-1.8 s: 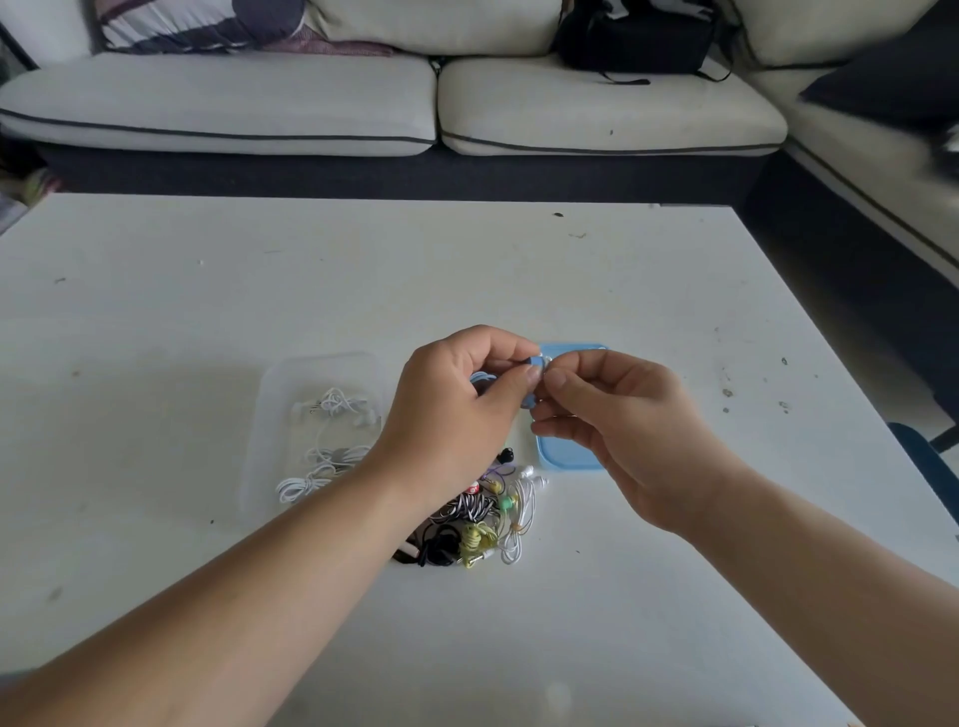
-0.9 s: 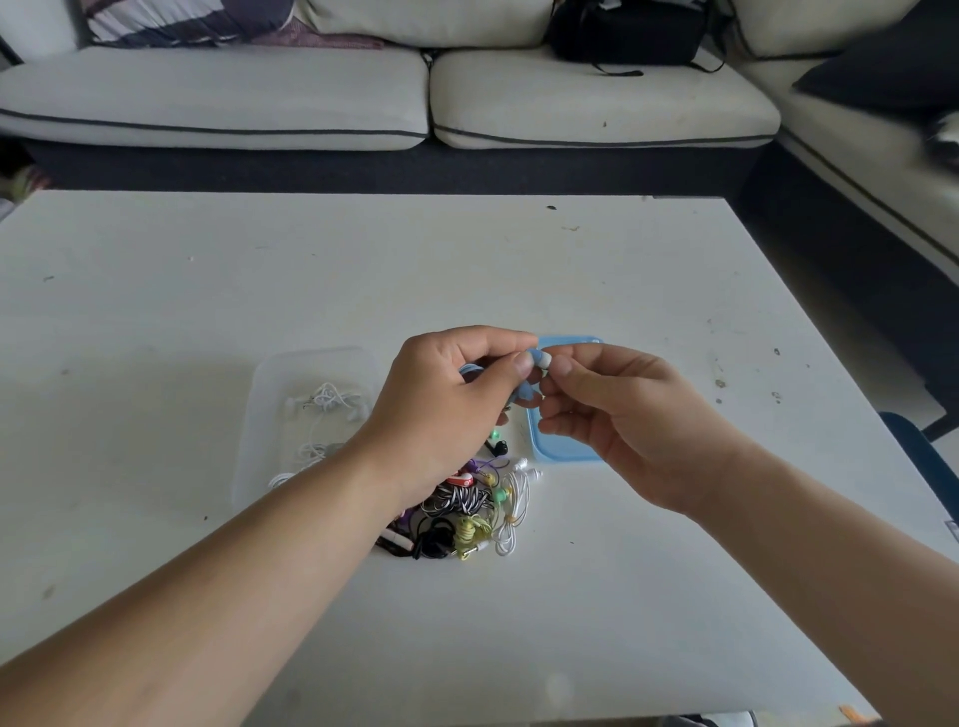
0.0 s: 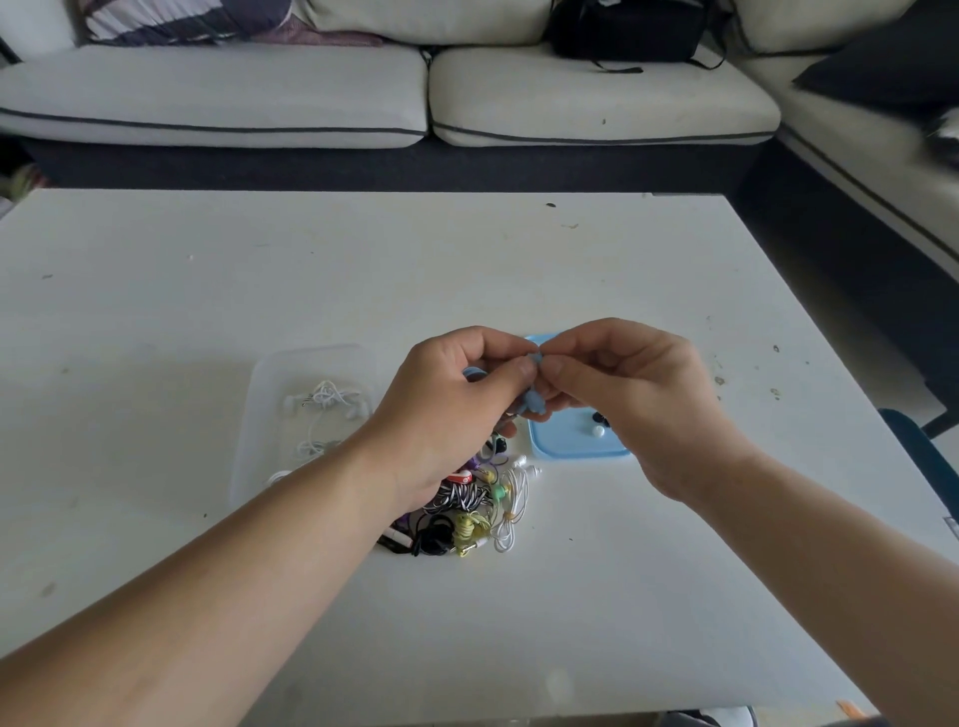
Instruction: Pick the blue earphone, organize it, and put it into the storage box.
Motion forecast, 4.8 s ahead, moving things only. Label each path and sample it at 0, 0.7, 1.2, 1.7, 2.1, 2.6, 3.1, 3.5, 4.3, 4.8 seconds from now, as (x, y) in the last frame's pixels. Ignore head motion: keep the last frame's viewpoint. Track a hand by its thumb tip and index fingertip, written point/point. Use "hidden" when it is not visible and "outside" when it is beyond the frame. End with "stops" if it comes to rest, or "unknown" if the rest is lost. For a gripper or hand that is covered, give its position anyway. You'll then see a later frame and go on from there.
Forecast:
blue earphone: (509, 388) (507, 417) (500, 404) (499, 401) (487, 421) (496, 433) (490, 419) (502, 408) (518, 398) (486, 385)
translucent white ear tip: (598, 432) hidden hidden hidden (541, 373) (546, 375) (552, 372) (557, 367) (558, 374) (556, 379)
left hand: (531, 363)/(539, 359) (525, 384)/(537, 368) (525, 364)/(531, 348) (511, 358)/(540, 321) (508, 348)/(518, 368) (534, 371)/(546, 378) (531, 365)/(537, 361) (532, 363)/(543, 357) (533, 371)/(549, 365) (533, 374)/(550, 371)
right hand: (554, 372)/(548, 359) (606, 430)/(606, 432) (579, 414)/(578, 413) (546, 405)/(516, 402) (554, 385)/(539, 375) (552, 383)/(538, 362) (555, 388)/(563, 362) (562, 388)/(560, 371) (567, 381)/(549, 378) (570, 386)/(551, 384)

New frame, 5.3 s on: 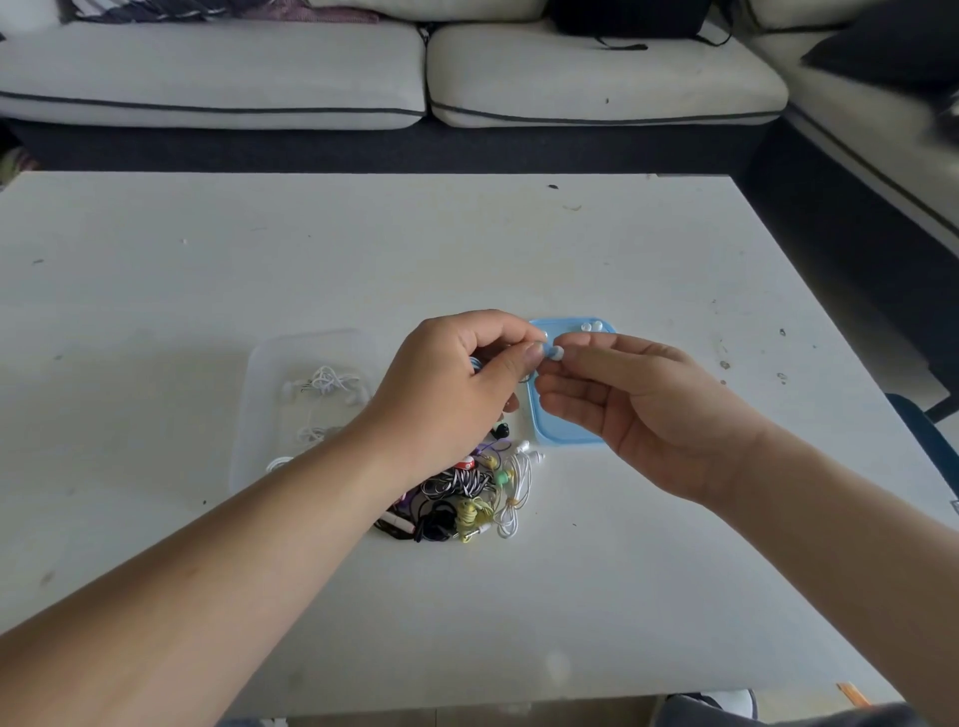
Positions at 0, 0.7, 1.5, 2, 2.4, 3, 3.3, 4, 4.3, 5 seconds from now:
blue earphone: (479, 364) (480, 363) (479, 365) (493, 361) (485, 362) (480, 362) (477, 361) (477, 363) (479, 363) (453, 368)
translucent white ear tip: (556, 352) (554, 346) (543, 348) (546, 345) (549, 342) (545, 340) (542, 339) (546, 338) (552, 346) (523, 356)
left hand: (529, 349)/(543, 347) (530, 346)/(542, 341) (524, 343)/(535, 344) (527, 346)/(541, 348) (529, 343)/(540, 345) (525, 340)/(537, 341) (524, 340)/(535, 341) (528, 340)/(540, 339) (530, 345)/(545, 342) (507, 358)/(523, 361)
right hand: (566, 356)/(545, 351) (572, 360)/(561, 359) (552, 360)/(527, 366) (554, 357)/(529, 363) (559, 360)/(553, 360) (550, 356)/(532, 365) (546, 359)/(527, 366) (556, 359)/(559, 352) (569, 351)/(548, 351) (539, 364)/(534, 362)

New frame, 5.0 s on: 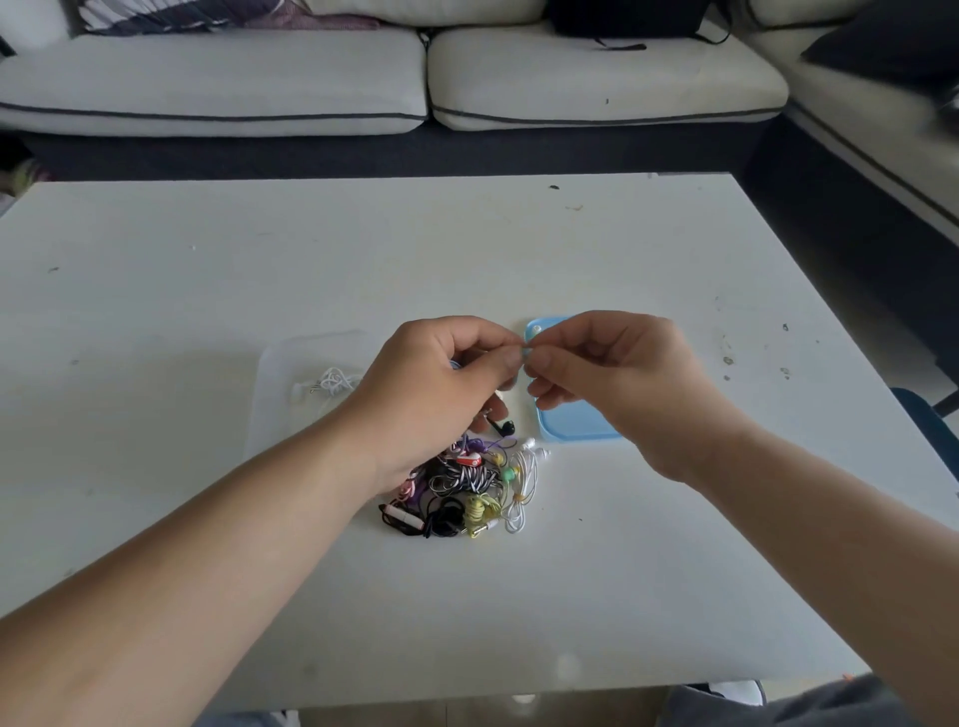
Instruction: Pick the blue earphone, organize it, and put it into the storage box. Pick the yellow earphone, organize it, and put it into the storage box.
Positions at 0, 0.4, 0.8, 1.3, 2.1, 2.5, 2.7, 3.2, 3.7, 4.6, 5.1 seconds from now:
blue earphone: (458, 364) (361, 358) (341, 417) (303, 416) stops
yellow earphone: (481, 511) (481, 511) (481, 511) (478, 458) (471, 359) (450, 365) (451, 366) (468, 383) (466, 395) (485, 400) (481, 405)
translucent white ear tip: (526, 352) (437, 349) hidden hidden hidden hidden hidden hidden hidden hidden hidden
left hand: (511, 355)/(527, 358) (418, 348)/(428, 349) (335, 417)/(349, 409) (459, 537)/(507, 513) (461, 338)/(493, 362) (494, 313)/(484, 324) (480, 321)/(500, 311) (506, 336)/(512, 331) (507, 342)/(500, 330) (506, 348)/(506, 335) (505, 357)/(507, 342)
right hand: (542, 360)/(537, 359) (457, 355)/(453, 351) (433, 377)/(429, 387) (522, 448)/(490, 458) (477, 439)/(475, 384) (499, 382)/(480, 365) (525, 374)/(492, 354) (531, 373)/(502, 357) (524, 371)/(518, 366) (599, 332)/(591, 340) (584, 362)/(587, 370)

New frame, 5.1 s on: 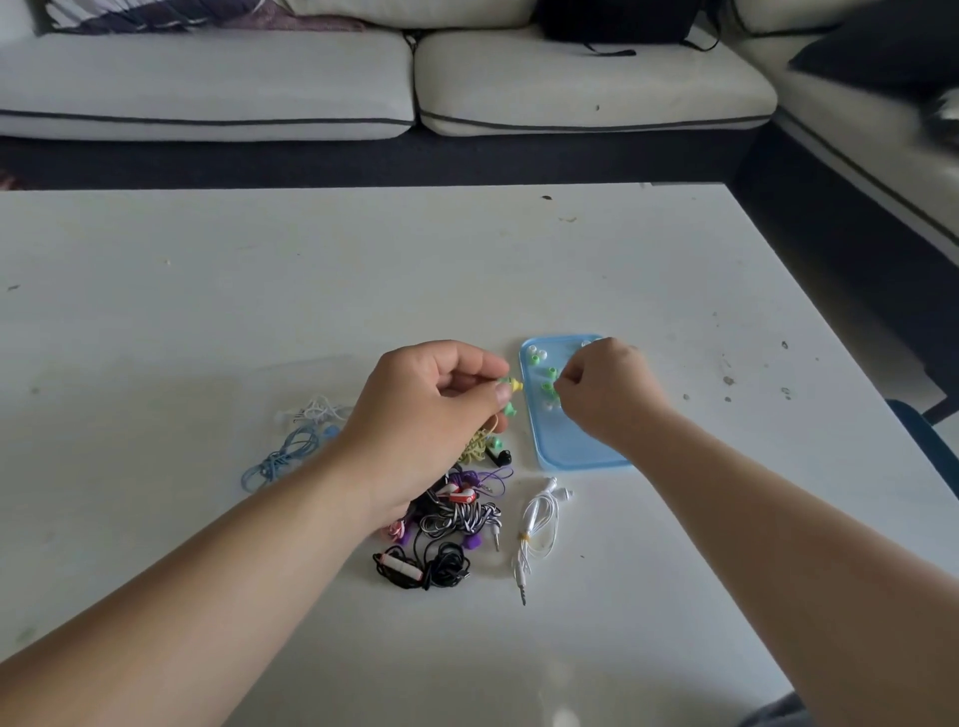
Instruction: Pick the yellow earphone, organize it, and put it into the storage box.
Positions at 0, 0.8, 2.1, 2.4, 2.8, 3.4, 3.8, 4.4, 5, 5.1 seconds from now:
yellow earphone: (478, 442) (469, 440) (474, 433) (476, 433) (484, 415) (491, 407) (490, 406) (480, 433) (464, 419) (461, 414)
green ear tip: (551, 388) hidden (532, 368) (530, 367) (523, 365) (522, 359) (512, 360) (520, 365) (496, 350) (489, 347)
left hand: (504, 391)/(506, 376) (494, 385)/(495, 374) (502, 376)/(512, 360) (502, 377)/(512, 361) (494, 369)/(504, 357) (495, 367)/(504, 358) (489, 370)/(498, 360) (498, 374)/(508, 358) (489, 373)/(482, 345) (484, 370)/(477, 343)
right hand: (583, 386)/(587, 397) (589, 397)/(587, 405) (534, 385)/(518, 383) (532, 382)/(519, 383) (524, 381)/(516, 388) (516, 375)/(507, 380) (515, 383)/(510, 378) (534, 374)/(523, 376) (571, 333)/(564, 344) (567, 325)/(568, 342)

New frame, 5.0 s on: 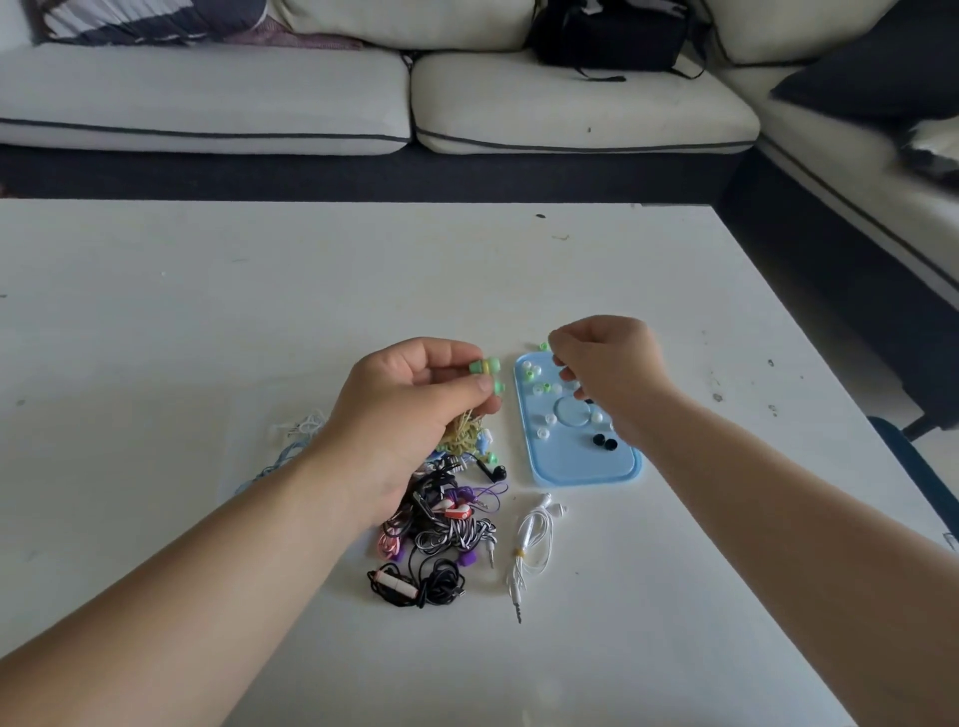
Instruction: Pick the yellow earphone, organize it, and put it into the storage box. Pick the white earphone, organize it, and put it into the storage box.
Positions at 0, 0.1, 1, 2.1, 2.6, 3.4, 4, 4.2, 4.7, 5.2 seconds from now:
yellow earphone: (462, 433) (459, 427) (454, 415) (458, 414) (460, 417) (452, 433) (379, 458) (323, 414) (324, 481) (275, 508)
white earphone: (532, 544) (532, 544) (532, 544) (532, 544) (532, 544) (532, 544) (532, 544) (532, 544) (532, 544) (548, 531)
green ear tip: (493, 366) (486, 362) (476, 346) (488, 345) (491, 347) (487, 356) (432, 369) (346, 391) hidden hidden
green ear tip: (542, 346) (542, 344) (540, 324) (513, 355) (510, 357) (503, 370) (446, 385) (350, 413) hidden hidden
left hand: (486, 388)/(480, 361) (482, 385)/(475, 358) (478, 372)/(469, 343) (486, 369)/(479, 333) (489, 369)/(479, 336) (485, 379)/(478, 350) (424, 391)/(421, 363) (335, 404)/(346, 382) (308, 465)/(330, 459) (553, 512)/(531, 525)
right hand: (565, 349)/(558, 360) (561, 341)/(562, 358) (558, 333)/(551, 327) (519, 378)/(509, 373) (514, 382)/(514, 377) (520, 378)/(506, 378) (464, 384)/(439, 401) (427, 409)/(408, 420) (444, 422)/(434, 442) (569, 449)/(556, 473)

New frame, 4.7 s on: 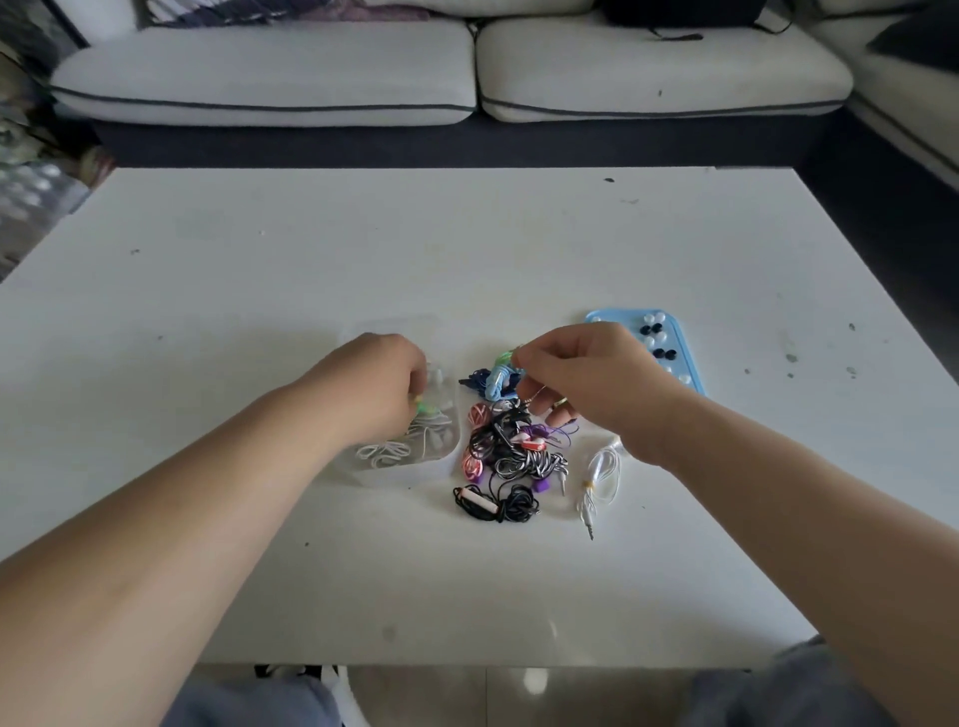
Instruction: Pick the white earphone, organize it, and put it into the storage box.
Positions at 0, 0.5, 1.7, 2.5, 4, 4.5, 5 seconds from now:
yellow earphone: (421, 406) (379, 419) stops
white earphone: (599, 480) (617, 470) (575, 341) (579, 357) (567, 337) (558, 332) (536, 349)
left hand: (402, 397)/(419, 394) (627, 446)/(609, 452) (579, 318)/(599, 305) (638, 364)/(664, 350) (630, 335)/(633, 337) (620, 341)/(620, 325) (586, 351)/(589, 345)
right hand: (528, 360)/(518, 377) (645, 390)/(631, 412) (615, 439)/(591, 431) (642, 370)/(615, 381) (645, 372)/(629, 376) (689, 351)/(684, 357) (642, 367)/(622, 374)

